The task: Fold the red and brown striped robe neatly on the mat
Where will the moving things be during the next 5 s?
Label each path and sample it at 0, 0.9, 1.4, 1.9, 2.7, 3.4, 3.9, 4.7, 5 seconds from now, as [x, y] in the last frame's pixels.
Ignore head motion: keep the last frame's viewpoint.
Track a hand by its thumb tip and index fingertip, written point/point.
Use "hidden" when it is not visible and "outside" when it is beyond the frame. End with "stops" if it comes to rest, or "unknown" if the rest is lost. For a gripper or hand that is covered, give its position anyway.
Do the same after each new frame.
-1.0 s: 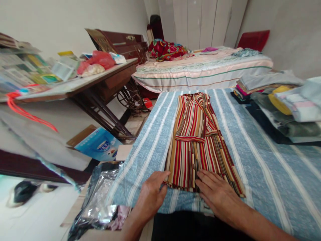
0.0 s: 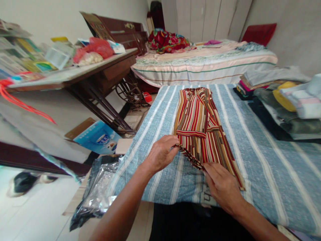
red and brown striped robe: [202, 135] [193, 122] [195, 114] [195, 113] [192, 107] [192, 100] [195, 143] stops
left hand: [177, 148]/[182, 148] [172, 121]/[172, 125] [181, 92]/[179, 91] [179, 91]/[177, 90] [177, 102]/[175, 102] [178, 103]/[174, 103] [175, 152]/[170, 156] [215, 159]/[208, 141] [216, 162]/[207, 144]
right hand: [207, 174]/[201, 167] [201, 129]/[203, 135] [193, 89]/[193, 92] [192, 87]/[192, 88] [203, 94]/[205, 96] [207, 106]/[205, 107] [222, 164]/[211, 158] [207, 113]/[210, 114] [204, 114]/[204, 116]

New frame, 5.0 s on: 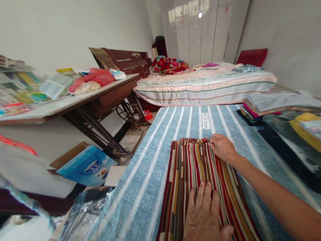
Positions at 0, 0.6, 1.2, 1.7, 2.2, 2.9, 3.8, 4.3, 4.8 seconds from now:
red and brown striped robe: [200, 183] [200, 182] [203, 186] [210, 196] [210, 194] [208, 192] [207, 196] [207, 196] [200, 180]
left hand: [235, 232]/[219, 193] [236, 234]/[220, 194] [235, 230]/[219, 192] [207, 187]/[203, 170] [206, 181]/[199, 164] [209, 164]/[204, 151] [204, 169]/[206, 167] [214, 182]/[226, 185] [216, 182]/[223, 182]
right hand: [210, 144]/[211, 146] [199, 146]/[200, 149] [203, 143]/[202, 146] [213, 163]/[208, 159] [225, 159]/[221, 152] [214, 167]/[214, 153] outside/[221, 229] outside/[195, 226] [223, 217]/[201, 217]

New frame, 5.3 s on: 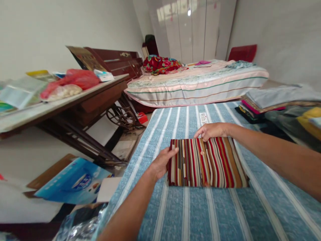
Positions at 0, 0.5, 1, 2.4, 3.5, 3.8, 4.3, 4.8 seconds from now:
red and brown striped robe: [205, 163] [206, 160] [203, 159] [214, 148] [222, 216] [222, 217] [234, 237] [235, 211]
left hand: [178, 147]/[181, 148] [179, 151]/[179, 150] [175, 149]/[174, 148] [193, 157]/[202, 153] [198, 175]/[194, 179] [204, 175]/[202, 178] [207, 194]/[205, 182] outside
right hand: [207, 142]/[195, 142] [203, 139]/[200, 138] [207, 134]/[207, 132] [226, 147]/[220, 152] [263, 208]/[258, 214] [253, 218]/[250, 227] [260, 220]/[241, 198] [225, 183]/[219, 176]

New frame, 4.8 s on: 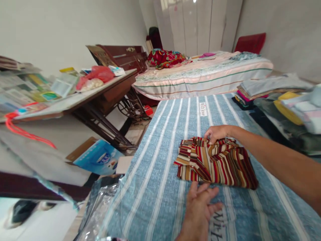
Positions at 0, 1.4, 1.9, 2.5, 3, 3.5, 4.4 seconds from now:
left hand: [208, 187]/[198, 181] [207, 157]/[206, 161] [211, 156]/[209, 160] [214, 158]/[212, 162] [208, 166]/[209, 161] [206, 164]/[208, 160] [204, 181]/[207, 174]
right hand: [210, 146]/[207, 145] [223, 153]/[218, 148] [234, 158]/[234, 161] [211, 171]/[216, 175] [213, 169]/[216, 171] [219, 162]/[219, 169] [216, 176]/[221, 177]

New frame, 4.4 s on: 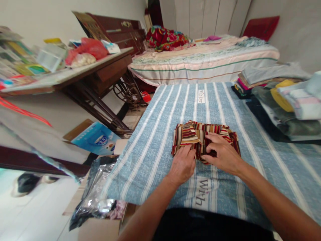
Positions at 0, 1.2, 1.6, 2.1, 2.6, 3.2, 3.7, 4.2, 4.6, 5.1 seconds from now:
left hand: [193, 159]/[196, 154] [193, 155]/[195, 155] [199, 160]/[198, 154] [200, 160]/[197, 155] [204, 154]/[206, 150] [203, 154]/[206, 149] [201, 150]/[202, 141] [202, 156]/[204, 149] [203, 156]/[205, 152] [185, 144]/[187, 141]
right hand: [204, 155]/[208, 156] [209, 153]/[209, 157] [204, 144]/[206, 146] [205, 141]/[208, 144] [222, 148]/[212, 148] [218, 151]/[215, 149] [210, 138]/[213, 140] [214, 137]/[209, 136] [211, 148]/[208, 142] [237, 142]/[235, 138]

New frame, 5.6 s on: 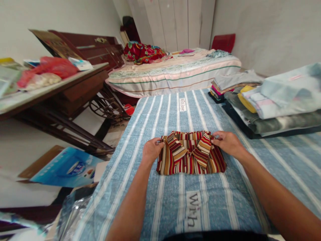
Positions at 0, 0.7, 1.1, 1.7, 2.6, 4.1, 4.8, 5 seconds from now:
left hand: [163, 143]/[163, 141] [158, 143]/[157, 141] [205, 179]/[209, 171] [205, 162]/[208, 155] [207, 169]/[210, 157] [158, 174]/[159, 178] [157, 172]/[156, 178] [157, 173]/[156, 179]
right hand: [211, 140]/[211, 138] [222, 144]/[224, 146] [223, 170]/[221, 172] [225, 165]/[225, 164] [228, 167]/[225, 170] [224, 167]/[230, 174] [223, 164]/[228, 172] [222, 163]/[228, 171]

